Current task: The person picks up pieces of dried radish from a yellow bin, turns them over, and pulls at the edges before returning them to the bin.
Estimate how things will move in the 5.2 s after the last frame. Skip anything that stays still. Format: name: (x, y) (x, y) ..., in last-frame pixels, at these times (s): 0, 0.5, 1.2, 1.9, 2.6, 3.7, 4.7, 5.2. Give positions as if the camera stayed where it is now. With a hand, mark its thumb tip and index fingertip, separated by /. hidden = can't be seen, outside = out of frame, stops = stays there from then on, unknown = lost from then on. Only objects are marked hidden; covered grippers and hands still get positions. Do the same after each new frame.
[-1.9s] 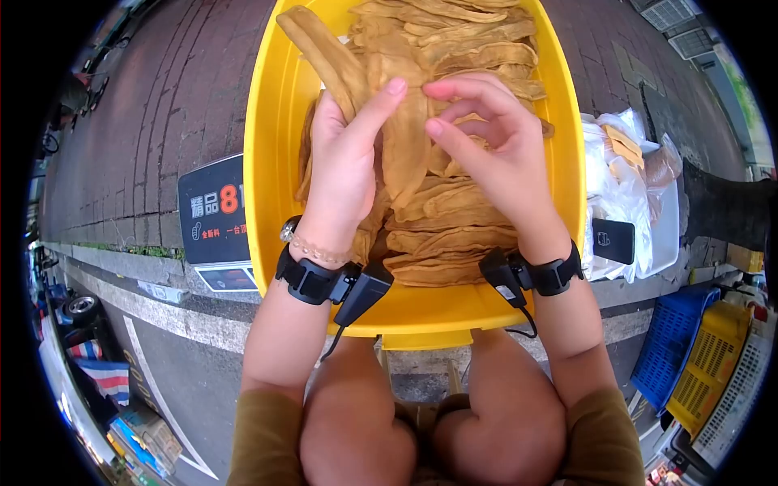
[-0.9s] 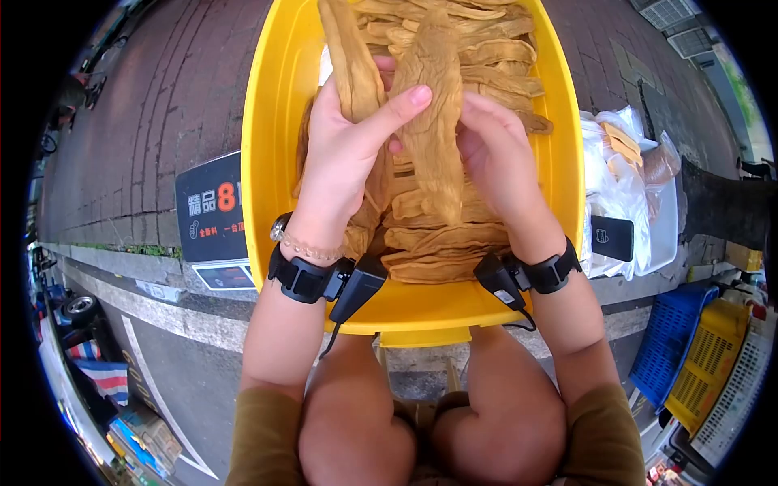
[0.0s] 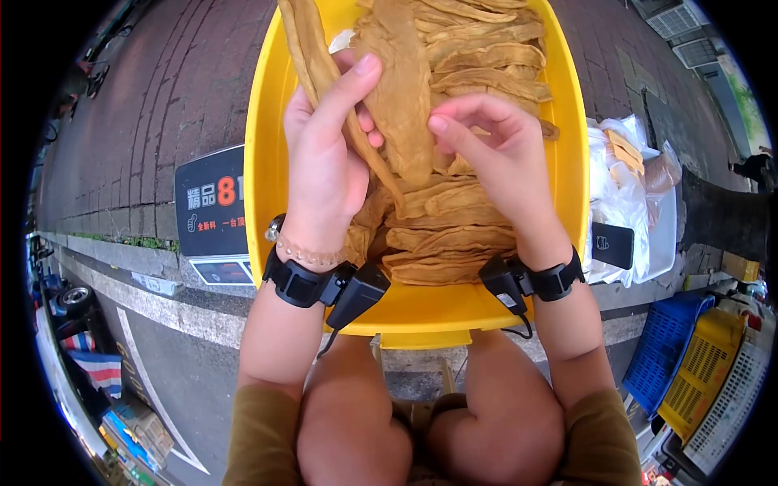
wide dried radish slice: (400, 91) (406, 99) (428, 94) (400, 95) (421, 96) (444, 106) (474, 117) (463, 116)
long dried radish slice: (331, 91) (346, 111) (365, 92) (342, 110) (362, 103) (377, 91) (401, 61) (411, 62)
left hand: (368, 59)/(364, 57) (364, 58)/(371, 56) (414, 79)/(401, 69) (351, 55)/(367, 49) (395, 73)/(390, 69) (412, 92)/(419, 75) (446, 118)/(436, 84) (440, 108)/(429, 88)
right hand: (431, 124)/(431, 114) (458, 103)/(463, 106) (454, 114)/(461, 111) (458, 109)/(457, 95) (451, 129)/(463, 126) (448, 118)/(458, 78) (479, 118)/(475, 90) (477, 118)/(472, 94)

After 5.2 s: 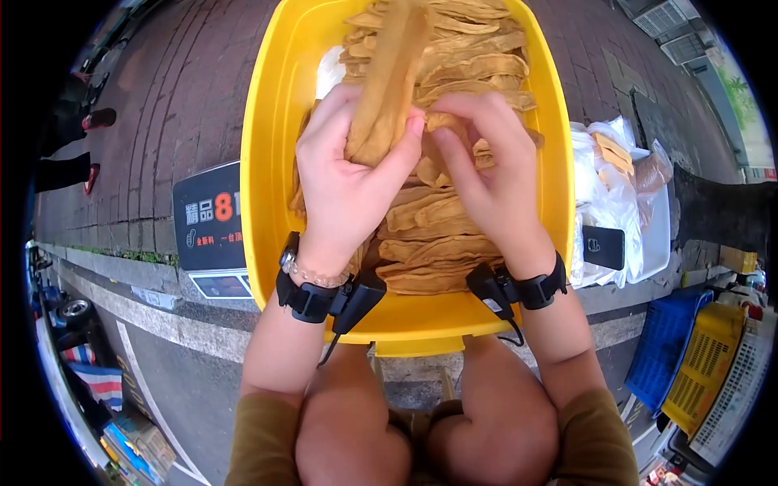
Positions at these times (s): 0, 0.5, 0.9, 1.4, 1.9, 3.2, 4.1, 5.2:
wide dried radish slice: (440, 131) (445, 151) (449, 159) (447, 176) (449, 135) (430, 171) hidden hidden
long dried radish slice: (389, 83) (392, 80) (408, 90) (420, 93) (416, 98) (349, 141) (409, 96) (419, 121)
left hand: (417, 126)/(407, 106) (412, 119)/(404, 107) (435, 132)/(430, 120) (440, 144)/(439, 133) (444, 136)/(432, 111) (332, 92)/(356, 90) (394, 99)/(392, 76) (424, 121)/(411, 99)
right hand: (455, 132)/(448, 110) (449, 147)/(430, 137) (459, 148)/(443, 133) (464, 165)/(454, 131) (466, 132)/(465, 105) (442, 189)/(445, 175) (419, 135)/(428, 126) (422, 146)/(433, 104)

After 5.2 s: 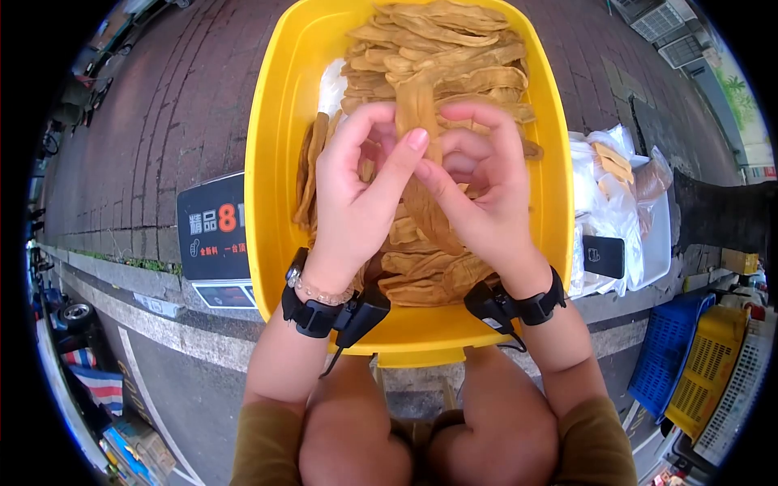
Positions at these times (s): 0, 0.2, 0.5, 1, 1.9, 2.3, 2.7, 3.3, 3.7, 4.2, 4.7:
long dried radish slice: (419, 140) (417, 144) (413, 141) (413, 141) (380, 156) (374, 162) (357, 160) (359, 157) (350, 152) (357, 137) (368, 116)
left hand: (424, 140)/(412, 118) (415, 133)/(409, 123) (417, 135)/(409, 125) (418, 137)/(405, 134) (333, 104)/(360, 86) (323, 103)/(353, 94) (315, 113)/(344, 95) (317, 118)/(338, 101) (290, 118)/(319, 96) (300, 115)/(324, 92) (337, 121)/(359, 109)
right hand: (422, 164)/(432, 123) (439, 143)/(458, 112) (443, 144)/(448, 127) (445, 148)/(450, 139) (520, 135)/(518, 154) (408, 172)/(417, 114) (385, 193)/(385, 174) (385, 186)/(388, 177) (399, 166)/(405, 163) (388, 183)/(396, 169) (408, 170)/(414, 165)

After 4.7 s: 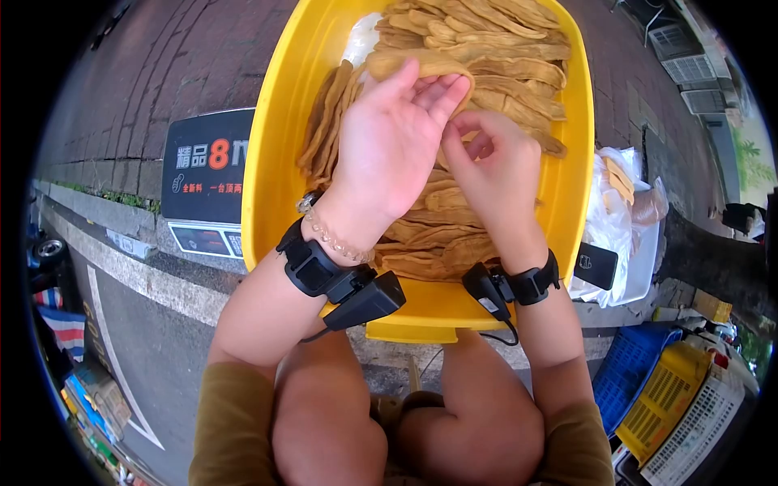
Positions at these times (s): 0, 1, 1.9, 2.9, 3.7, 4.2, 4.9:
long dried radish slice: (428, 64) (410, 99) (464, 77) (458, 92) (448, 76) (475, 97) (436, 127)
left hand: (400, 57)/(424, 53) (355, 58)/(387, 57) (468, 57)/(477, 81) (433, 36)/(457, 70) (459, 47)/(451, 85) (473, 75)/(480, 110) (380, 34)/(422, 38)
right hand: (450, 132)/(458, 128) (493, 101)/(508, 73) (479, 120)/(490, 98) (540, 126)/(538, 130) (473, 128)/(481, 116) (483, 130)/(496, 124) (471, 136)/(480, 106)

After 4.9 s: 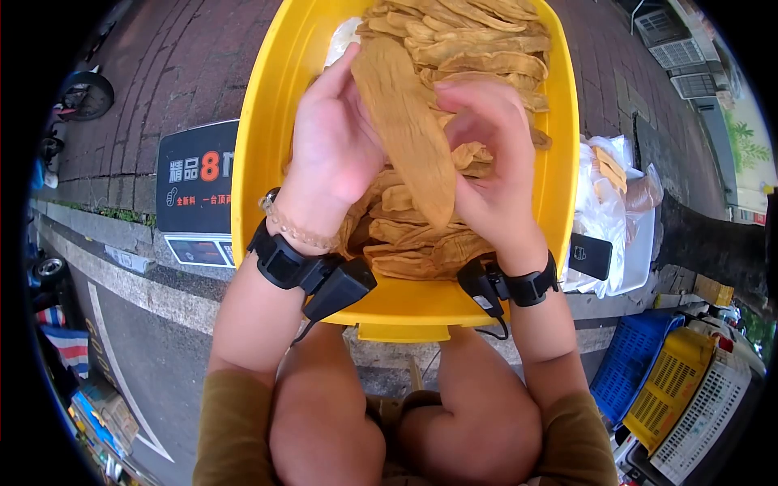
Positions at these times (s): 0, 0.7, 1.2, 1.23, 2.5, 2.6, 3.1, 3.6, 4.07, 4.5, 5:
long dried radish slice: (407, 128) (498, 89) (480, 109) (480, 108) (478, 139) (478, 140) (483, 137) (431, 102) (412, 197) (420, 224) (426, 226)
left hand: (347, 41)/(389, 40) (449, 96)/(435, 71) (470, 101)/(462, 89) (468, 100)/(462, 89) (459, 96)/(462, 108) (460, 93)/(470, 107) (457, 89)/(478, 103) (382, 57)/(403, 61) (379, 74)/(384, 71) (324, 42)/(334, 39) (366, 170)/(342, 171)
right hand: (442, 134)/(446, 102) (526, 81)/(502, 106) (506, 85)/(475, 106) (509, 86)/(473, 101) (516, 87)/(467, 95) (516, 86)/(467, 94) (529, 85)/(484, 93) (462, 101)/(453, 99) (452, 184)/(445, 176) (451, 207)/(446, 202) (426, 185)/(428, 171)

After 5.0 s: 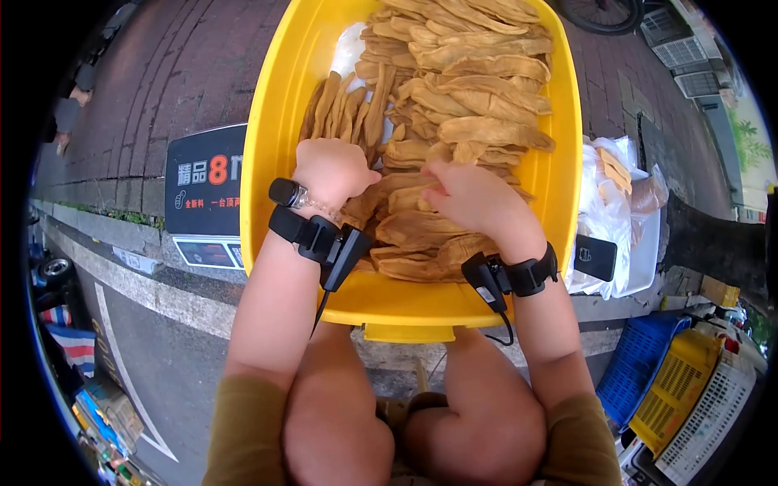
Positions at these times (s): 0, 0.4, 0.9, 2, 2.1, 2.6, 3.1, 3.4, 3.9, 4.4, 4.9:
dried radish slice with curled edges: (360, 200) (397, 126) (403, 120) (430, 113) (435, 112) (441, 114) (448, 113) (451, 114) (450, 116) (451, 136) (456, 140)
left hand: (372, 173)/(348, 175) (384, 76)/(421, 100) (390, 48)/(380, 46) (393, 44)/(388, 49) (409, 50)/(396, 53) (423, 62)/(415, 64) (434, 72)/(424, 68) (444, 81)/(426, 70) (436, 75)/(428, 72) (439, 86)/(437, 84) (431, 85)/(437, 81)
right hand: (431, 188)/(433, 174) (425, 141)/(442, 95) (424, 130)/(403, 124) (451, 108)/(423, 114) (442, 109)/(419, 110) (432, 135)/(412, 119) (436, 135)/(412, 122) (436, 136)/(413, 125) (438, 143)/(418, 134) (461, 113)/(436, 90) (475, 107)/(438, 93)

